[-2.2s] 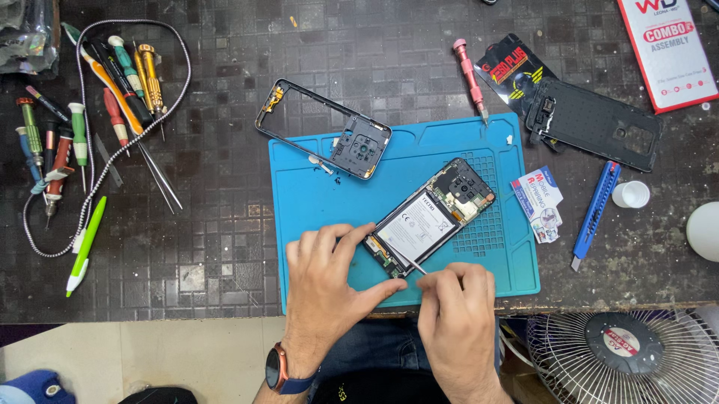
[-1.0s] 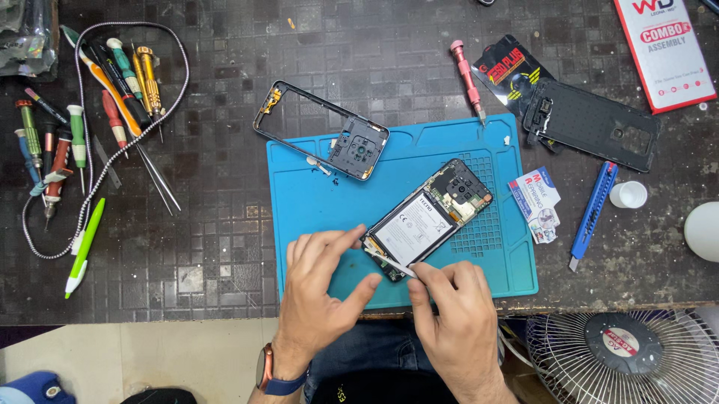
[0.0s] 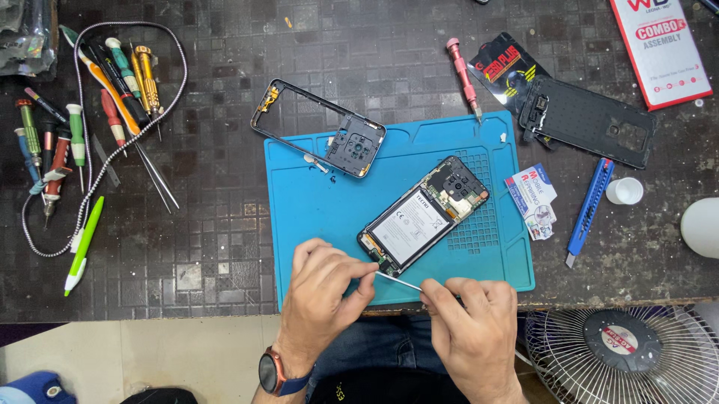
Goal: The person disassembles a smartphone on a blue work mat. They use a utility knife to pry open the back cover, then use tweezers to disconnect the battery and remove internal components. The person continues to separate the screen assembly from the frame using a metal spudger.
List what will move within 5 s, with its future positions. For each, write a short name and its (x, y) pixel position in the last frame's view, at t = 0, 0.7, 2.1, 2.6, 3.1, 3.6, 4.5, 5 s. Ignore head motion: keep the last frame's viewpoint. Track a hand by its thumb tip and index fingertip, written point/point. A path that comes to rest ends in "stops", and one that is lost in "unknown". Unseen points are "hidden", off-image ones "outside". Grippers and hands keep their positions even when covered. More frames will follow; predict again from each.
opened smartphone chassis: (424, 217) (424, 217) (424, 217) (424, 217) (422, 215) (437, 222) (437, 204) (435, 202)
phone battery: (410, 227) (410, 227) (410, 227) (410, 227) (420, 223) (431, 228) stops
metal tweezers: (418, 288) (444, 306) (513, 317) (528, 289) (525, 294) (524, 286) (492, 306) (470, 307)
left hand: (373, 276)/(370, 266) (388, 294)/(383, 292) (322, 303)/(318, 311) (289, 230)/(262, 199) (432, 257)/(389, 190) (446, 258)/(412, 222) (410, 177)/(466, 198) (396, 175)/(462, 194)
right hand: (425, 297)/(427, 282) (454, 314)/(457, 295) (528, 326)/(526, 322) (503, 293)/(508, 282) (514, 296)/(511, 284) (516, 287)/(520, 276) (479, 303)/(499, 292) (449, 304)/(466, 294)

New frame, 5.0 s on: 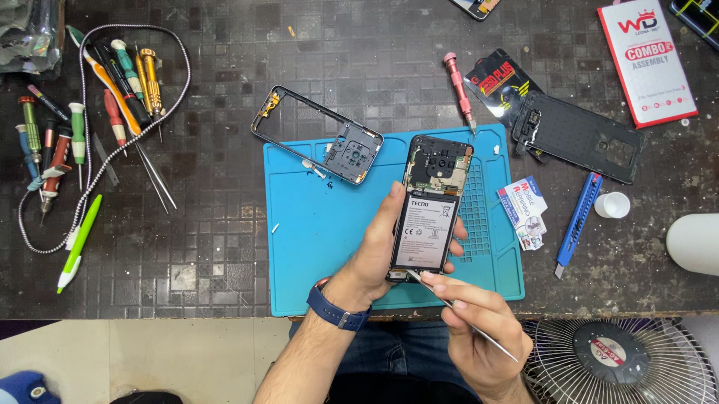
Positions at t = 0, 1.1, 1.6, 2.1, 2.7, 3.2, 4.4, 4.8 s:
opened smartphone chassis: (429, 210) (411, 204) (411, 207) (404, 202) (401, 199) (403, 204) (398, 208) (400, 211)
phone battery: (426, 232) (411, 221) (411, 226) (406, 218) (404, 217) (408, 219) stops
metal tweezers: (461, 314) (404, 318) (404, 316) (404, 314) (415, 323) (402, 329) (425, 335) (449, 340)
left hand: (392, 182)/(456, 203) (374, 179)/(447, 194) (373, 182)/(443, 197) (364, 178)/(439, 187) (362, 176)/(434, 185) (363, 185)/(434, 188) (371, 199)/(425, 189) (384, 216)/(425, 192)
right hand: (441, 311)/(457, 301) (394, 306)/(407, 331) (402, 294)/(417, 285) (395, 299)/(412, 326) (392, 291)/(418, 312) (393, 295)/(401, 320) (402, 292)/(414, 309) (404, 295)/(433, 300)

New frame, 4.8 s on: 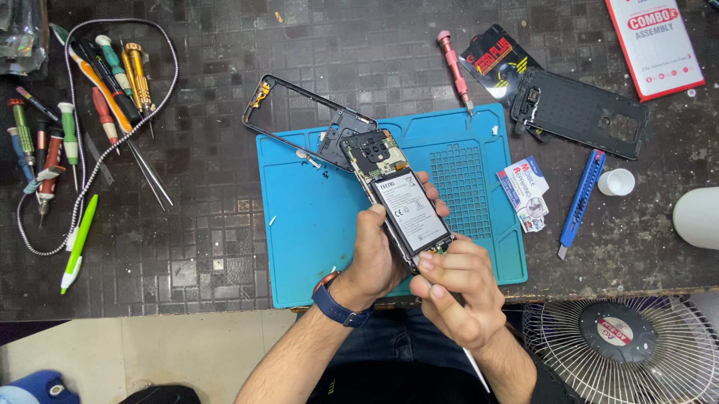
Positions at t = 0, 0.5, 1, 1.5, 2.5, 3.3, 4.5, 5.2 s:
opened smartphone chassis: (399, 199) (396, 198) (393, 200) (391, 199) (383, 203) (381, 198) (385, 191) (384, 191)
phone battery: (410, 211) (408, 210) (408, 211) (407, 210) (408, 212) (407, 207) (414, 200) (417, 198)
metal tweezers: (452, 325) (466, 321) (468, 325) (472, 321) (435, 257) (424, 261) (434, 247) (436, 249)
left hand: (383, 204)/(424, 178) (391, 204)/(420, 174) (398, 215)/(415, 179) (397, 216)/(409, 178) (422, 237)/(407, 180) (420, 226)/(410, 181) (421, 222)/(418, 180) (423, 219)/(420, 177)
right hand: (405, 282)/(434, 287) (411, 281)/(447, 284) (414, 281)/(448, 284) (418, 278)/(453, 278) (428, 266)/(436, 216) (425, 262)/(433, 219) (435, 251)/(433, 204) (435, 249)/(434, 202)

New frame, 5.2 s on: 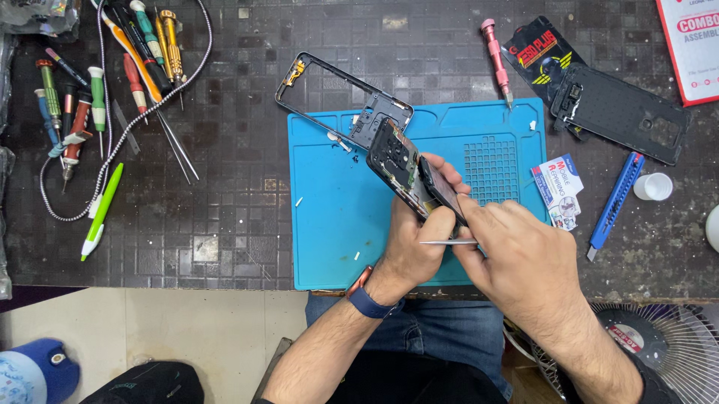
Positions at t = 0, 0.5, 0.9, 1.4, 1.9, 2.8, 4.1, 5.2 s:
opened smartphone chassis: (409, 181) (413, 177) (411, 179) (408, 180) (404, 181) (402, 186) (411, 191) (423, 192)
phone battery: (443, 190) (446, 188) (445, 190) (442, 191) (443, 191) (438, 194) (466, 184) (472, 201)
metal tweezers: (458, 242) (464, 238) (467, 239) (468, 240) (474, 242) (472, 224) (524, 190) (501, 182)
left hand: (447, 211)/(447, 169) (448, 209)/(450, 165) (449, 208)/(449, 166) (446, 203)/(446, 166) (441, 202)/(444, 166) (429, 197)/(435, 160) (415, 205)/(432, 178) (430, 198)/(459, 174)
right hand: (457, 242)/(460, 195) (463, 232)/(462, 196) (461, 232)/(463, 194) (459, 226)/(461, 194) (460, 213)/(461, 192) (446, 220)/(451, 182) (507, 187)/(475, 175) (462, 198)/(467, 184)

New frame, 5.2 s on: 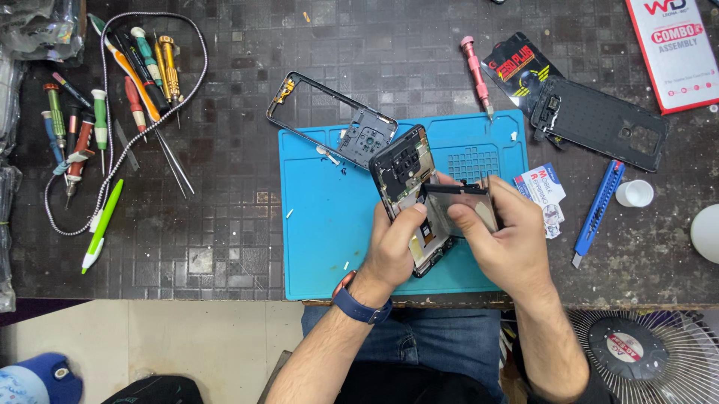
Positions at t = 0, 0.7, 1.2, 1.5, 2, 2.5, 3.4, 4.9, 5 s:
opened smartphone chassis: (412, 202) (416, 204) (408, 202) (403, 201) (403, 202) (391, 201) (403, 199) (421, 216) (421, 216)
phone battery: (461, 210) (469, 219) (484, 220) (494, 217) (608, 186) (499, 180) (513, 163) (408, 79) (408, 79)
metal tweezers: (488, 191) (512, 205) (535, 211) (541, 210) (673, 189) (535, 153) (558, 130) (487, 119) (480, 124)
left hand: (419, 208)/(447, 184) (419, 208)/(445, 185) (411, 204)/(439, 178) (408, 202)/(436, 178) (410, 207)/(436, 182) (395, 204)/(421, 177) (412, 208)/(436, 172) (373, 179)/(462, 184) (373, 177)/(461, 182)
right hand: (450, 207)/(455, 193) (468, 216)/(474, 211) (486, 220)/(488, 214) (500, 214)/(495, 215) (644, 195)/(624, 164) (504, 176)/(510, 163) (532, 150)/(522, 139) (491, 130)/(490, 102) (494, 130)/(497, 103)

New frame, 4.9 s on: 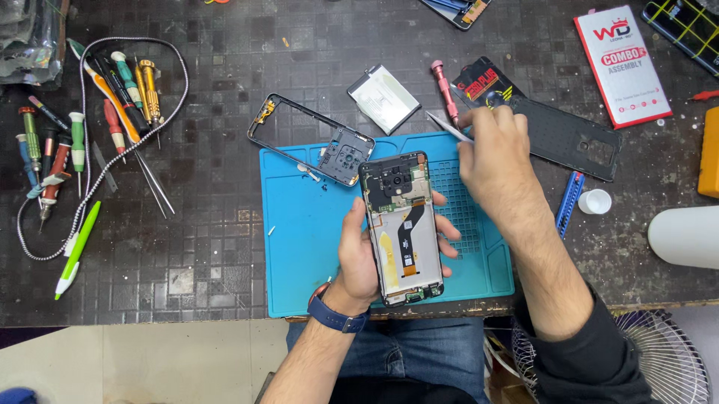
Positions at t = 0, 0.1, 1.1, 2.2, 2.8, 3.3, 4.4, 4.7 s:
opened smartphone chassis: (402, 229) (402, 228) (407, 231) (393, 220) (414, 221) (440, 204) (497, 266) (525, 249)
metal tweezers: (461, 135) (454, 140) (461, 150) stops
phone display panel with orange flex cable: hidden hidden hidden hidden (378, 226) (385, 218) (338, 211) (336, 213)
left hand: (354, 194)/(440, 197) (354, 192)/(439, 195) (367, 197)/(435, 201) (341, 199)/(412, 175) (360, 223)/(417, 172) (350, 215)/(409, 176) (278, 205)/(345, 166) (276, 207)/(344, 165)
right hand: (465, 144)/(463, 119) (468, 145)/(469, 120) (438, 210)/(438, 200) (413, 301)/(451, 246) (418, 282)/(452, 213) (436, 278)/(485, 216) (441, 330)/(509, 264) (450, 308)/(525, 261)

